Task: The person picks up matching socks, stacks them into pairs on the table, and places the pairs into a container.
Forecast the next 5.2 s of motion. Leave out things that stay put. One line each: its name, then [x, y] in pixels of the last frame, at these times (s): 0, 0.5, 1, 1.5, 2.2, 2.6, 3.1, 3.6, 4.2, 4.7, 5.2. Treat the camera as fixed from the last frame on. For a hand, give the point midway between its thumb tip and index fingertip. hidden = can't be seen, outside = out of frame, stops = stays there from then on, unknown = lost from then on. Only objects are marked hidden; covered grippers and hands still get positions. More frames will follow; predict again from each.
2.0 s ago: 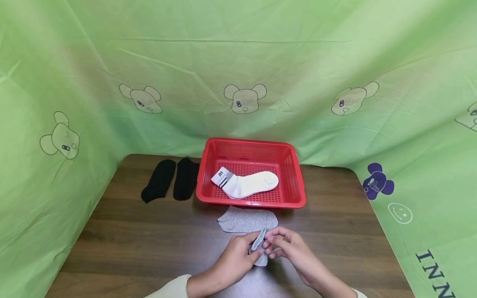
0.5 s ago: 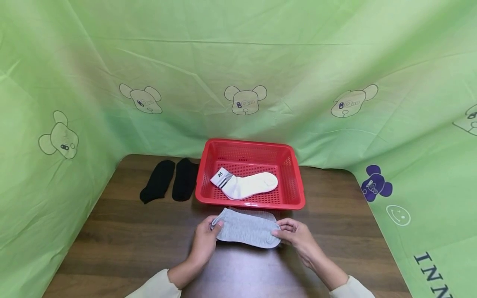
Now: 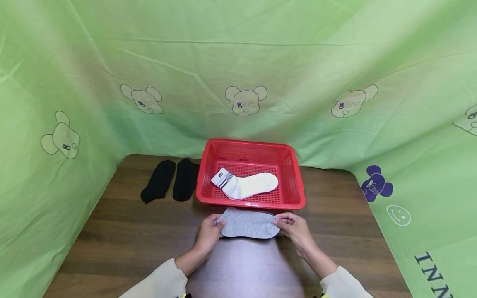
gray ankle sock: [248, 225] [250, 222] [250, 222] [251, 229] [253, 237] [252, 208] [247, 179] [246, 179] [246, 184] stops
left hand: [230, 222] [230, 219] [229, 218] [230, 225] [233, 241] [232, 204] [227, 173] [226, 174] [224, 182] [227, 183] [215, 184]
right hand: [279, 221] [281, 219] [280, 219] [278, 229] [280, 234] [279, 207] [275, 181] [272, 178] [272, 183] [272, 187] [280, 190]

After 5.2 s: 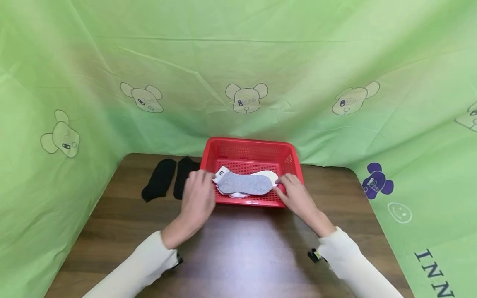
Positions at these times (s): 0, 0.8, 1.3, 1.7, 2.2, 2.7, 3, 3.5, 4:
black ankle sock: [184, 172] [186, 175] [187, 180] [187, 194] [197, 214] [208, 223] [205, 222] [208, 224] [222, 223]
left hand: [216, 182] [187, 197] [189, 200] [201, 214] [221, 234] [203, 214] [192, 209] [195, 213] [206, 213]
right hand: [281, 188] [297, 207] [295, 206] [296, 206] [295, 207] [270, 221] [237, 231] [228, 230] [243, 229]

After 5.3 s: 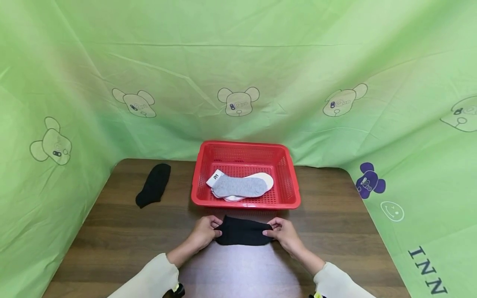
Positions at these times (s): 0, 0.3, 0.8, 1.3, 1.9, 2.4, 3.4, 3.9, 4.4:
black ankle sock: [154, 185] [154, 185] [154, 185] [154, 185] [156, 183] [156, 184] [177, 218] stops
left hand: [225, 231] [225, 230] [220, 227] [202, 215] [149, 187] [149, 195] [168, 202] [163, 202] [164, 207]
right hand: [271, 232] [270, 231] [273, 227] [276, 224] [283, 227] [283, 229] [220, 239] [190, 228] [191, 230]

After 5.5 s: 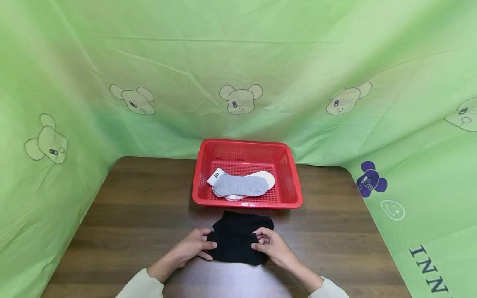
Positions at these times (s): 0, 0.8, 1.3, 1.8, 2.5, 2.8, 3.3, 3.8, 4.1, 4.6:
black ankle sock: [236, 247] [249, 255] [249, 255] [254, 255] [245, 257] [248, 254] [246, 238] [241, 235] [242, 232] [243, 228]
left hand: [220, 241] [230, 251] [227, 251] [252, 247] [257, 250] [254, 240] [235, 224] [225, 230] [223, 227] [225, 223]
right hand: [257, 244] [274, 251] [275, 252] [269, 251] [258, 246] [253, 264] [268, 247] [273, 231] [273, 226] [272, 224]

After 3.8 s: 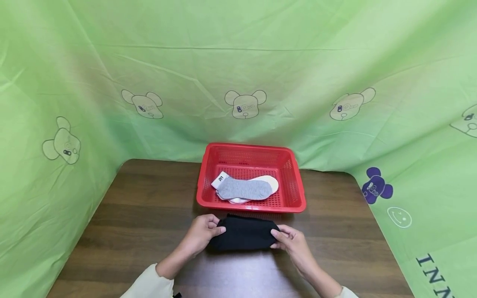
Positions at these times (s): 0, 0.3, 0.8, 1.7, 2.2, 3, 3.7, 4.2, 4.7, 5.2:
black ankle sock: [244, 237] [244, 234] [245, 230] [247, 230] [247, 234] [249, 231] [251, 202] [247, 187] [245, 188] hidden
left hand: [227, 231] [226, 229] [228, 225] [228, 227] [227, 233] [229, 227] [228, 198] [225, 183] [227, 182] unknown
right hand: [275, 234] [276, 229] [274, 228] [276, 225] [271, 232] [280, 227] [285, 200] [279, 185] [270, 182] unknown

